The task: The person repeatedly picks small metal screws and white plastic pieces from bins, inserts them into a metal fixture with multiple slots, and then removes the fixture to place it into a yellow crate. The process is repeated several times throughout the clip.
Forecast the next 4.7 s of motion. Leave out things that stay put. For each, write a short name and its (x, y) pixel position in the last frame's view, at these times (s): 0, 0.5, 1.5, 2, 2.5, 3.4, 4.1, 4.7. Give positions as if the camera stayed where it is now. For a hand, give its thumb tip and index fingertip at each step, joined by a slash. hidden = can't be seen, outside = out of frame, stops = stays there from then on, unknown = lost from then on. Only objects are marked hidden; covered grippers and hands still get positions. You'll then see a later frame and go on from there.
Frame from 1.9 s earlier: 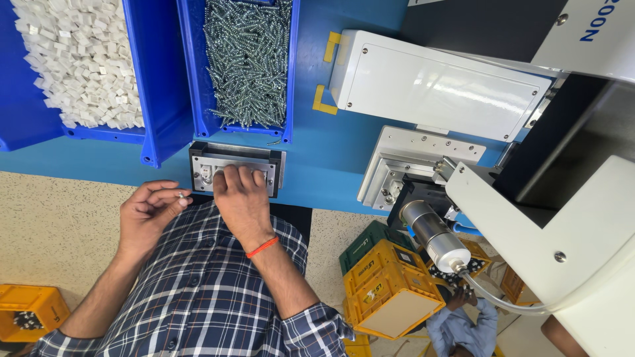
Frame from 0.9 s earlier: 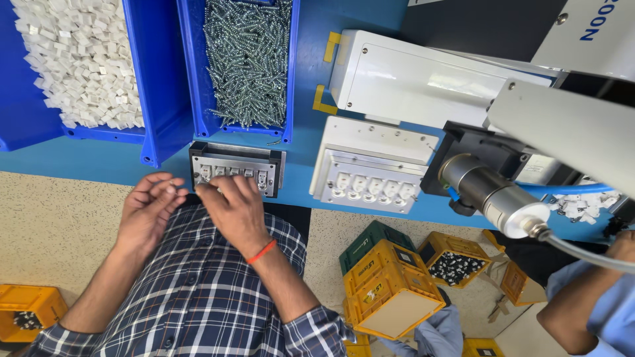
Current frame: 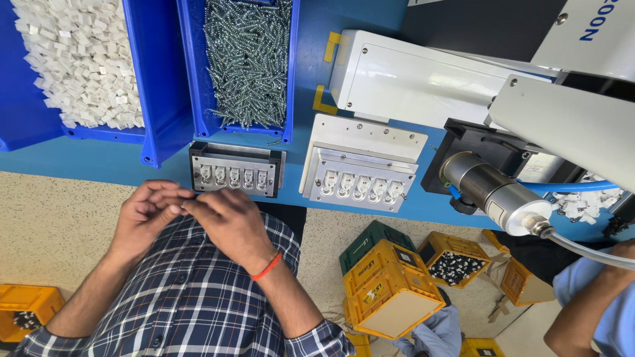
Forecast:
few small metal screws: (185, 202) (162, 191) hidden hidden hidden hidden hidden hidden
handful of white plastic pieces: hidden hidden hidden (95, 80) (93, 58) (123, 247) (73, 108) (132, 204)
left hand: (176, 205)/(176, 188) (149, 192)/(155, 182) (178, 213)/(181, 204) (138, 120)/(114, 89) (63, 34)/(85, 35) (99, 247)/(135, 259) (15, 89)/(75, 116) (128, 196)/(136, 194)
right hand: (191, 212)/(188, 204) (295, 188)/(292, 172) (296, 181)/(296, 175) (211, 204)/(238, 170) (253, 230)/(260, 218) (153, 274)/(148, 238) (236, 206)/(235, 199) (261, 185)/(263, 178)

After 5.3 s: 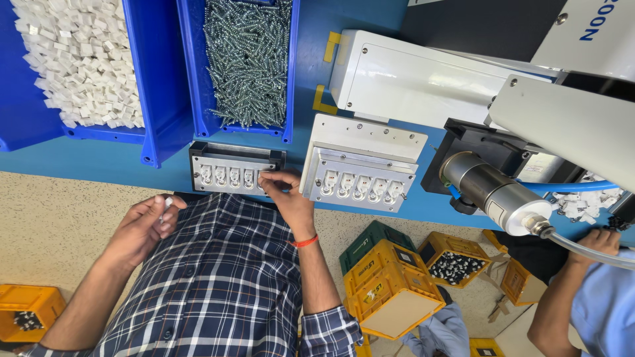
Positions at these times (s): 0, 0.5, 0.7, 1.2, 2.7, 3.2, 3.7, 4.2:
handful of white plastic pieces: (167, 204) (205, 210) (213, 209) (182, 205) (182, 201) (172, 197) (178, 198) (170, 207)
left hand: (161, 198)/(183, 209) (199, 208)/(216, 215) (209, 209)/(220, 220) (180, 197)/(198, 194) (184, 193)/(202, 183) (168, 197)/(181, 194) (177, 200)/(183, 198) (173, 196)/(186, 189)
right hand: (261, 181)/(262, 174) (219, 219)/(224, 199) (216, 217)/(217, 204) (248, 184)/(248, 177) (231, 188)/(230, 180) (233, 180)/(232, 174) (198, 204)/(195, 187) (221, 184)/(218, 175)

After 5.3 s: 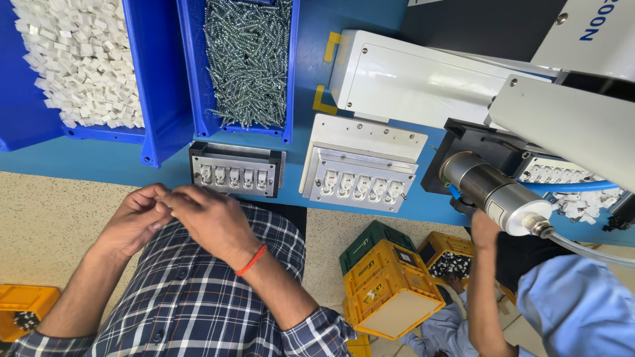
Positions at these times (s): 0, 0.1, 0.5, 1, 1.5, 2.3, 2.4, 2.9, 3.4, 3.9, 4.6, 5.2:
five-slot metal fixture plate: (234, 177) (234, 177) (234, 177) (234, 177) (234, 177) (234, 177) (234, 177) (234, 177) (234, 177) (235, 178) (460, 214) (474, 215)
five-slot metal fixture plate: (361, 185) (361, 185) (361, 185) (361, 185) (361, 185) (361, 185) (361, 185) (361, 185) (361, 185) (361, 185) (362, 188) (300, 238)
handful of white plastic pieces: (161, 206) (164, 203) (84, 130) hidden hidden hidden hidden hidden hidden hidden hidden hidden
bunch of white switch parts: (219, 175) (219, 175) (219, 175) hidden hidden (226, 179) (227, 177) (174, 199) (34, 180) hidden hidden hidden
pair of white switch parts: (255, 178) (255, 178) (255, 178) (255, 178) (255, 178) (250, 178) (252, 178) (235, 196) (38, 180) hidden hidden hidden
left hand: (161, 203)/(170, 202) (165, 203)/(172, 203) (88, 142)/(77, 115) (142, 177)/(140, 171) (203, 188)/(195, 166) (225, 194)/(223, 175) (230, 187)/(229, 173) (159, 189)/(180, 190) (74, 176)/(83, 162) (222, 168)/(214, 146) (357, 201)/(373, 172) (278, 232)/(297, 209)
right hand: (176, 208)/(173, 197) (174, 209)/(171, 202) (209, 180)/(206, 173) (204, 173)/(202, 171) (206, 173)/(207, 169) (248, 186)/(249, 174) (253, 188)/(254, 177) (234, 204)/(240, 191) (73, 208)/(46, 198) (169, 182)/(154, 161) (450, 223)/(463, 213) (550, 183)/(569, 164)

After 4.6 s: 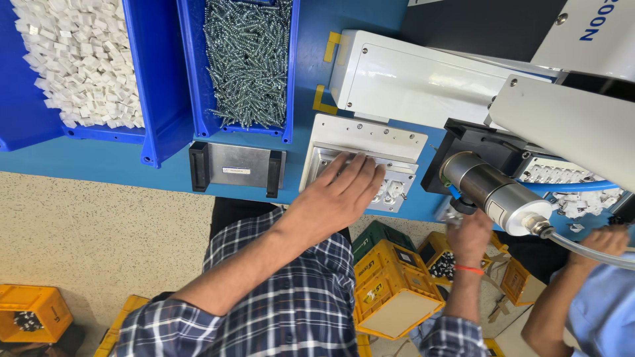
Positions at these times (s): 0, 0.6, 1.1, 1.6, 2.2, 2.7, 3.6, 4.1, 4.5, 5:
five-slot metal fixture plate: (458, 211) (473, 211) (473, 211) (473, 211) (473, 211) (473, 211) (473, 211) hidden hidden hidden
five-slot metal fixture plate: (361, 185) (299, 235) (228, 184) (237, 178) stops
five-slot metal fixture plate: (560, 175) (557, 173) (493, 230) (370, 198) (371, 183) stops
few small metal screws: hidden hidden hidden hidden hidden hidden (259, 81) (234, 88) (226, 108) (227, 212)
left hand: (356, 198)/(372, 169) (277, 229)/(296, 206) (230, 204)/(237, 164) (250, 201)/(248, 163) (287, 216)/(316, 203) (257, 211)/(252, 188) (263, 87)/(255, 75) (224, 83)/(235, 84) (207, 86)/(232, 108) (221, 202)/(234, 206)
right hand: (449, 221)/(462, 210) (548, 180)/(566, 161) (475, 232)/(518, 215) (361, 213)/(367, 171) (432, 184)/(464, 159) (562, 134)/(574, 125) (408, 240)/(416, 233) (360, 244)/(364, 239) (324, 245)/(325, 240) (233, 245)/(240, 228)

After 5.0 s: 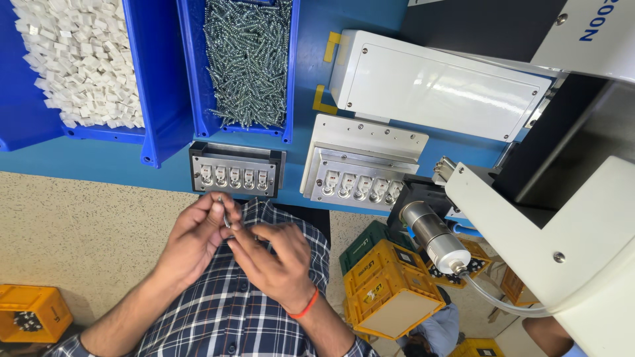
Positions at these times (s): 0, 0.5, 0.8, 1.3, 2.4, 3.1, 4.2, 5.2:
few small metal screws: (224, 214) (216, 211) (204, 199) (195, 204) (198, 209) (212, 214) (209, 202) (172, 193)
left hand: (218, 204)/(232, 208) (212, 210)/(225, 215) (201, 201)/(213, 198) (192, 208)/(202, 196) (205, 216)/(199, 209) (211, 218)/(211, 210) (209, 205)/(217, 198) (159, 189)/(166, 184)
right hand: (230, 247)/(237, 229) (227, 237)/(227, 225) (255, 214)/(258, 206) (262, 187)/(264, 184) (248, 188)/(252, 184) (216, 221)/(216, 213) (213, 212)/(212, 205) (224, 185)/(222, 175)

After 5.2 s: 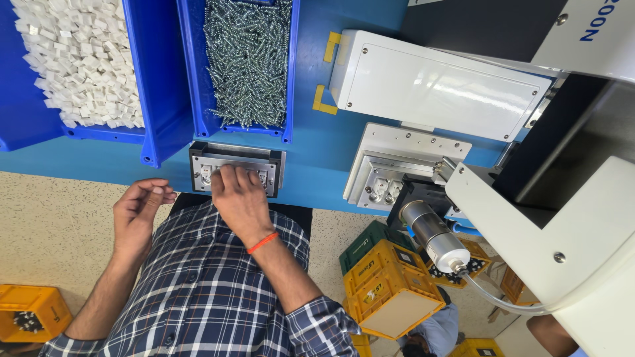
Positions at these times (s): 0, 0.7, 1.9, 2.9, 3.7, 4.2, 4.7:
few small metal screws: (173, 192) (173, 192) (220, 178) (232, 196) (236, 199) (242, 190) (244, 198)
left hand: (160, 189)/(166, 184) (158, 191)/(164, 185) (211, 201)/(206, 174) (229, 200)/(224, 186) (227, 200)/(218, 192) (234, 195)/(225, 183) (237, 204)/(234, 192)
right hand: (224, 184)/(222, 174) (223, 185)/(221, 176) (230, 194)/(230, 178) (242, 203)/(241, 188) (243, 202)/(245, 190) (249, 194)/(251, 183) (252, 198)/(253, 185)

